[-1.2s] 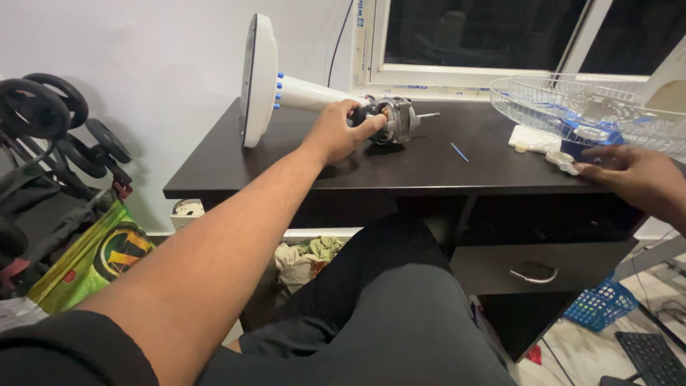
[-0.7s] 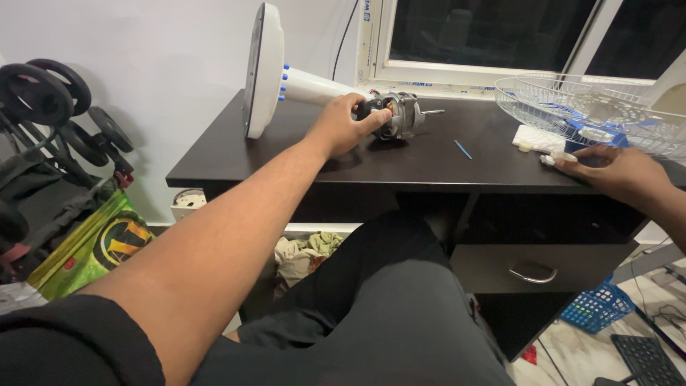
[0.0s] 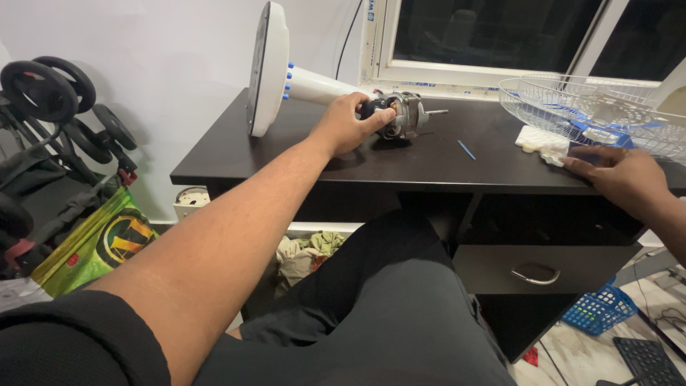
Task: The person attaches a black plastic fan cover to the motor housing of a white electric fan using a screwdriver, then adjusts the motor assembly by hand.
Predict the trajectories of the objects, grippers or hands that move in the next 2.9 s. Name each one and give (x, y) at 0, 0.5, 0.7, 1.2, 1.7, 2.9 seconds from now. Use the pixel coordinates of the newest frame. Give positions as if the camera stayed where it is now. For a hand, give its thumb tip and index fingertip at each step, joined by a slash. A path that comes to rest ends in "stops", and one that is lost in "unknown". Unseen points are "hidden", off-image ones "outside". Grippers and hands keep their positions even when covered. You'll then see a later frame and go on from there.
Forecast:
small crumpled white tissue: (554, 155) (552, 154) (552, 154) (552, 154) (552, 154) (539, 154)
right hand: (569, 165)/(579, 162) (578, 167)/(582, 159) (585, 169)/(583, 168) (578, 162)/(581, 168) (563, 166)/(556, 151) (550, 164)/(552, 156)

